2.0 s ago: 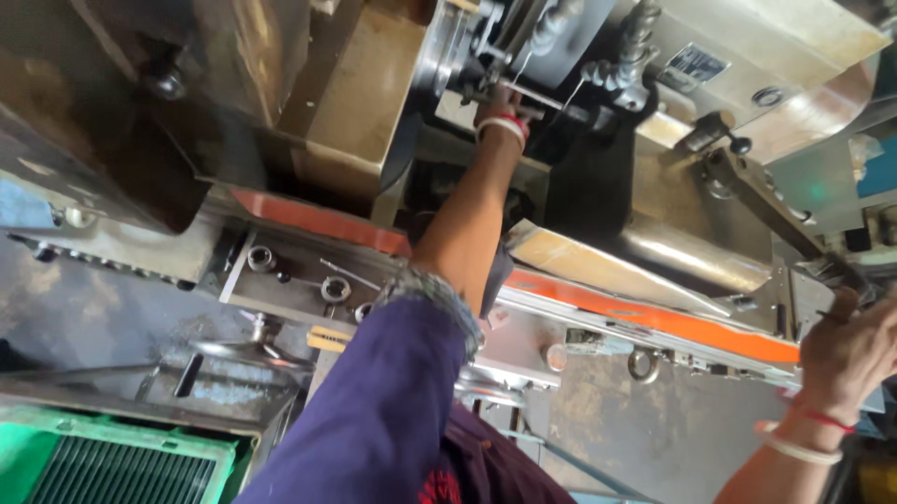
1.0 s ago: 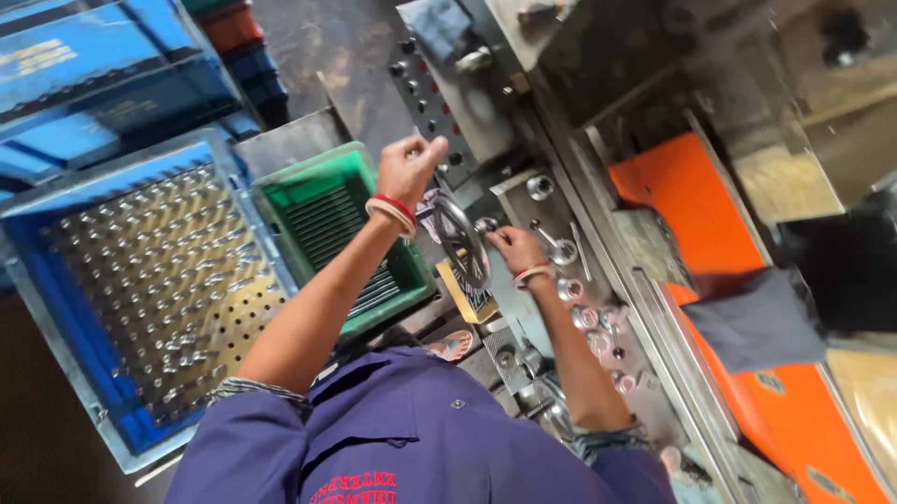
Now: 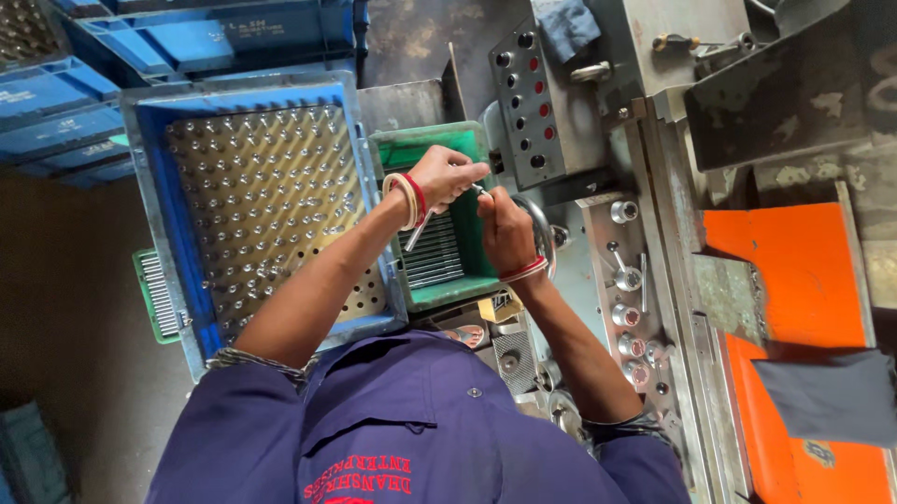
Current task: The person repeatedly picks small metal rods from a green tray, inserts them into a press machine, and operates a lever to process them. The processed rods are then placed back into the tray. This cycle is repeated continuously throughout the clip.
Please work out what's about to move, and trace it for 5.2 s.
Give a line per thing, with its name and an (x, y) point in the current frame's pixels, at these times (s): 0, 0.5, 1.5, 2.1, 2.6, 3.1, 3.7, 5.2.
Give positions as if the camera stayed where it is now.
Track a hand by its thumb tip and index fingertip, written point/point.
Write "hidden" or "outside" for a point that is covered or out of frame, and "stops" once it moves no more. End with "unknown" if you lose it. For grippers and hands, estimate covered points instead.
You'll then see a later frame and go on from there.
small steel rod: (418, 231) (426, 167) hidden hidden hidden hidden hidden hidden
small steel rod: hidden hidden (430, 234) (471, 238) (503, 231) (505, 260) (498, 262) (492, 250)
small metal clamp collar: (469, 183) (428, 194) hidden (448, 200) (502, 233) (513, 279) (510, 280) (527, 199)
left hand: (490, 162)/(468, 183) (432, 134)/(433, 162) (370, 227)/(351, 237) (445, 183)/(454, 199) (534, 238)/(524, 224) (535, 261)/(514, 281) (531, 265)/(509, 284) (538, 196)/(539, 202)
right hand: (485, 193)/(489, 203) (426, 200)/(422, 200) (414, 241)/(410, 228) (495, 267)/(505, 275) (511, 313)/(513, 313) (520, 325)/(530, 314) (521, 314)/(511, 324) (593, 489)/(600, 495)

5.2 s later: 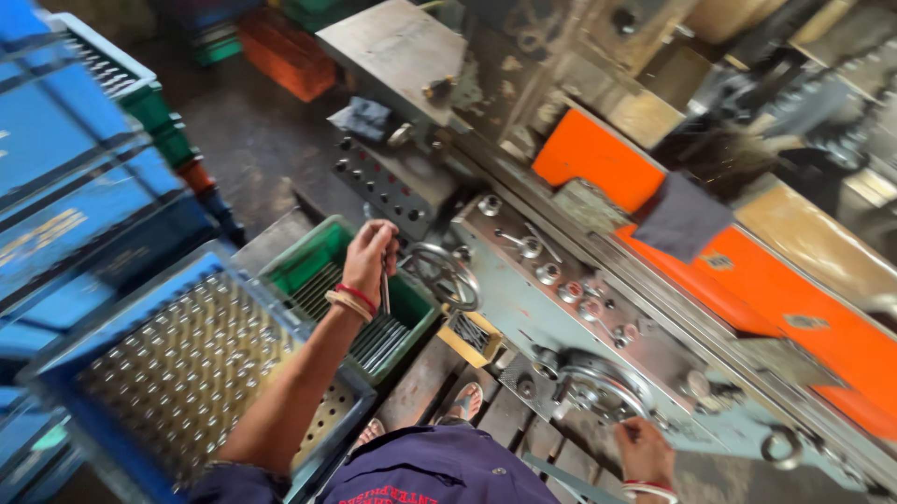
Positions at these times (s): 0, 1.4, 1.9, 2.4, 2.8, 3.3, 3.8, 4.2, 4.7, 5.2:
small steel rod: hidden hidden hidden (776, 139) (776, 139) (780, 137) (777, 135) (771, 128) (747, 179) (756, 139)
small steel rod: (385, 286) hidden hidden hidden (747, 183) (749, 179) (750, 175) (755, 170) (757, 151) (759, 133)
small metal clamp collar: (383, 234) hidden hidden hidden hidden hidden hidden hidden (706, 140) (732, 116)
small metal clamp collar: hidden hidden hidden (752, 105) (752, 105) (768, 104) (764, 102) (767, 90) (748, 101) (732, 111)
left hand: (388, 227)/(393, 231) (774, 156)/(773, 158) (762, 168)/(759, 171) (791, 123)/(782, 140) (773, 115)/(768, 129) (770, 116)/(772, 124) (759, 103)/(768, 123) (757, 89)/(760, 94) (725, 141)/(737, 143) (734, 111)/(726, 115)
right hand: (616, 418)/(626, 419) outside outside outside outside outside outside outside outside outside

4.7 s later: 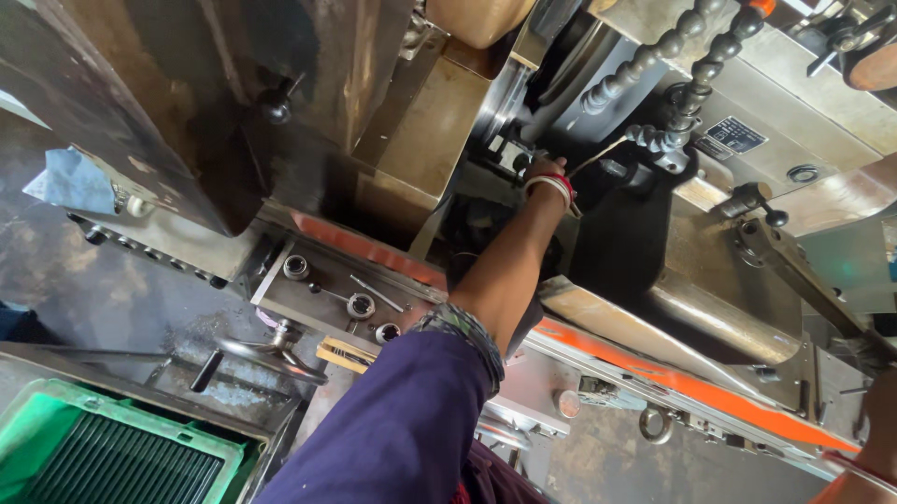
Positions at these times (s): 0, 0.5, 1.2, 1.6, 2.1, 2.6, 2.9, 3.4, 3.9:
small steel rod: (570, 204) (571, 155) (593, 205) (366, 229) (81, 405) outside outside outside outside
small steel rod: (573, 173) (574, 144) (561, 150) (561, 150) hidden hidden hidden hidden hidden
small metal clamp collar: (519, 157) (539, 126) (530, 131) hidden hidden hidden hidden hidden hidden
small metal clamp collar: (538, 132) (525, 142) (424, 202) (307, 273) (62, 418) outside outside outside hidden
left hand: (543, 148)/(557, 149) (544, 114)/(539, 114) (606, 146)/(613, 142) (424, 247)/(392, 211) (117, 366)/(132, 379) (29, 447)/(55, 454) outside/(6, 486) outside outside

